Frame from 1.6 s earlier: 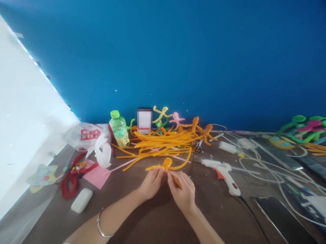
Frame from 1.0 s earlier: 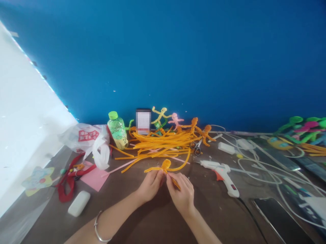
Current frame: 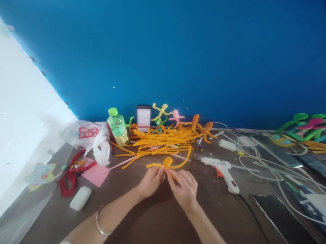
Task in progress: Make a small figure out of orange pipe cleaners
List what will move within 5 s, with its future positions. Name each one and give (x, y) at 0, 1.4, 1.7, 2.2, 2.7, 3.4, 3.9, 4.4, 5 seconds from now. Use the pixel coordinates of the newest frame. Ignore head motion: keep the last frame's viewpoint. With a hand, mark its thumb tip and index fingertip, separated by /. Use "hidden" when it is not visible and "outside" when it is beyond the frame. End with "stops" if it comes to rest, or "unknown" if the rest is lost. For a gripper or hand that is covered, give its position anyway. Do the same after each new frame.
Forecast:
orange pipe cleaner figure with a long loose strand: (166, 167) (167, 167) (160, 161) (163, 163) (164, 164) (152, 153) (147, 147) (142, 144) (140, 142)
left hand: (163, 165)/(161, 180) (164, 168)/(165, 178) (159, 161)/(161, 175) (162, 164)/(161, 175) (160, 162)/(158, 177) (155, 156)/(155, 164) (150, 151)/(151, 154) (143, 147)/(148, 151) (140, 146)/(143, 150)
right hand: (169, 172)/(168, 171) (171, 171)/(169, 171) (173, 172)/(170, 167) (166, 172)/(165, 170) (165, 170)/(166, 171) (178, 166)/(177, 164) (178, 168)/(176, 164) (175, 168)/(173, 166) (166, 174)/(163, 174)

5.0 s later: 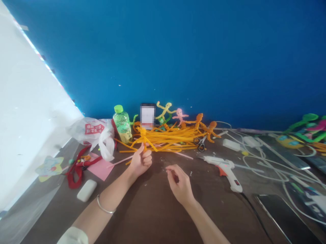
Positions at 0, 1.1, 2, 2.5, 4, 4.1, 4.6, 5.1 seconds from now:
orange pipe cleaner figure with a long loose strand: (144, 139) (151, 142) (152, 143) (145, 141) (165, 158) (166, 158) (167, 160) (167, 161)
left hand: (144, 143)/(147, 147) (149, 145)/(152, 150) (150, 145)/(154, 150) (148, 145)/(150, 144) (162, 157)/(164, 162) (163, 158)/(165, 161) (164, 159)/(166, 164) (164, 159)/(166, 168)
right hand: (170, 171)/(166, 170) (168, 172)/(165, 172) (167, 171)/(164, 170) (170, 170)/(168, 164) (174, 170)/(172, 166) (172, 171)/(171, 164) stops

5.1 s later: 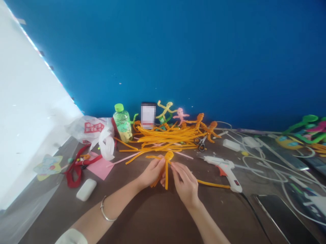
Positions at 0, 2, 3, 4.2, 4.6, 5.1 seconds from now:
orange pipe cleaner figure with a long loose strand: (168, 161) (169, 162) (164, 158) (162, 155) stops
right hand: (174, 170)/(170, 165) (173, 164)/(170, 168) (171, 172)/(164, 169) (167, 156)/(166, 158) (168, 158)/(165, 157) (167, 161)/(164, 160)

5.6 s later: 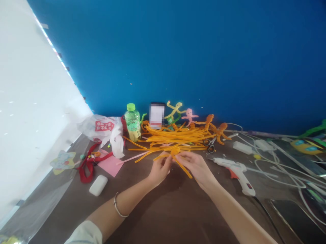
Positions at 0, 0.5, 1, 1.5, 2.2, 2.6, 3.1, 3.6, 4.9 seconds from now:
right hand: (175, 156)/(175, 157) (174, 157)/(174, 159) (180, 163)/(174, 157) (176, 157)/(173, 162) (184, 168)/(178, 165) (180, 167)/(173, 161) (178, 162)/(173, 160) (176, 156)/(178, 156) (175, 157)/(173, 162)

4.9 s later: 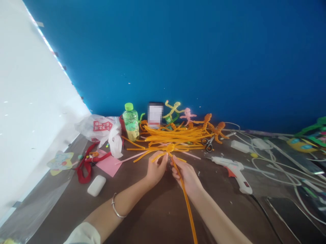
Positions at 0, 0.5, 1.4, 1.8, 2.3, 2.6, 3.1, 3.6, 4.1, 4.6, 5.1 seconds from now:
right hand: (173, 156)/(172, 161) (174, 162)/(170, 161) (173, 160)/(171, 158) (173, 154)/(173, 159) (173, 154)/(173, 160) (178, 160)/(179, 161) (179, 162)/(171, 156) (176, 155)/(171, 154) (179, 162)/(169, 161) (177, 165)/(171, 164) (176, 153)/(176, 158)

